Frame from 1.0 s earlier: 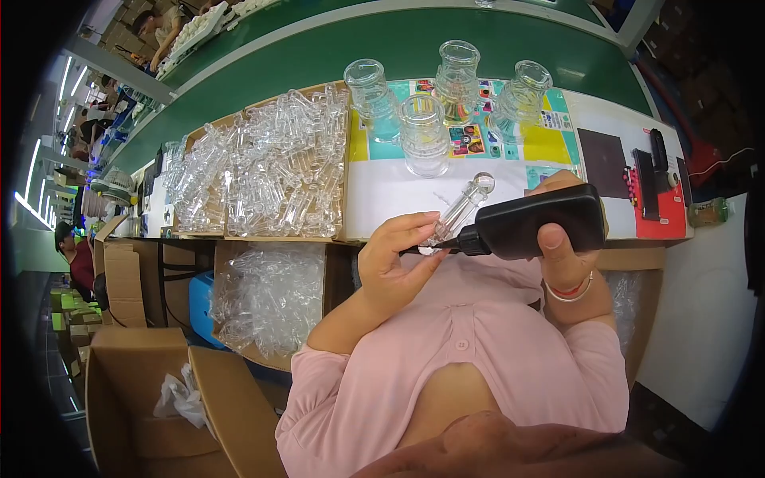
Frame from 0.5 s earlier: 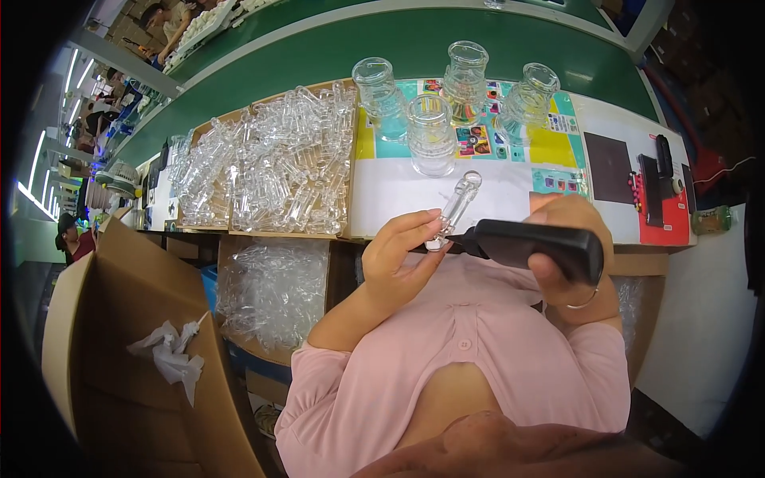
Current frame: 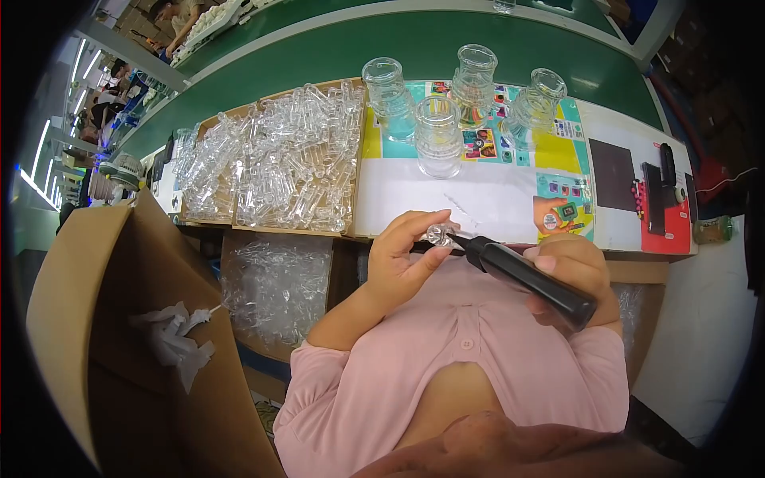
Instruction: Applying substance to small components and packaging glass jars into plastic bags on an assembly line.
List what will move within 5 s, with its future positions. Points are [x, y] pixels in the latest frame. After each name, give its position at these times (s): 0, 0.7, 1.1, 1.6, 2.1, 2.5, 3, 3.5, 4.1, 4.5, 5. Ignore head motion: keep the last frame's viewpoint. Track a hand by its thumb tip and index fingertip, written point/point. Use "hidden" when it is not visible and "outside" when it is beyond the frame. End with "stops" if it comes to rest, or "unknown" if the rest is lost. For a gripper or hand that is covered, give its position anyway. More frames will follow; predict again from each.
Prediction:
black squeeze bottle with nozzle: [530, 281] [520, 298] [522, 297] [562, 199] [562, 191] [573, 199] [578, 206] [576, 205] [578, 203] [575, 203] [581, 207]
clear glass tube with bulb end: [441, 235] [459, 265] [442, 235] [475, 234] [482, 227] [482, 217] [464, 210] [396, 167] [397, 177] stops
left hand: [450, 249]/[445, 213] [438, 253]/[440, 220] [441, 248]/[432, 219] [468, 241]/[461, 210] [480, 230]/[471, 205] [481, 223]/[479, 198] [451, 192]/[448, 179] [398, 165]/[385, 154] [306, 203]/[294, 196] [298, 216]/[288, 208] [381, 194]/[363, 175]
right hand: [516, 307]/[541, 265] [519, 304]/[533, 284] [527, 300]/[531, 287] [584, 185]/[576, 163] [571, 184]/[561, 174] [586, 191]/[577, 177] [597, 196]/[582, 186] [592, 196]/[579, 186] [594, 196]/[583, 186] [590, 195]/[579, 186] [599, 198]/[584, 190]

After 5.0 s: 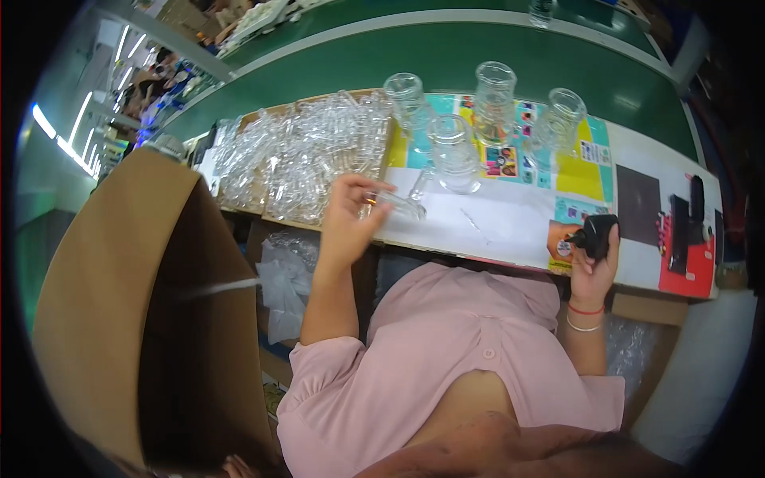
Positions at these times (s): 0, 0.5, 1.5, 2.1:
black squeeze bottle with nozzle: [596, 235] [598, 239] [581, 266] [576, 270]
clear glass tube with bulb end: [396, 203] [478, 222] [513, 225] [512, 228]
left hand: [392, 204]/[377, 185] [475, 234]/[476, 209] [489, 256]/[484, 228] [489, 259]/[485, 232]
right hand: [617, 228]/[601, 218] [620, 232]/[608, 224] [598, 278]/[620, 232] [584, 279]/[619, 241]

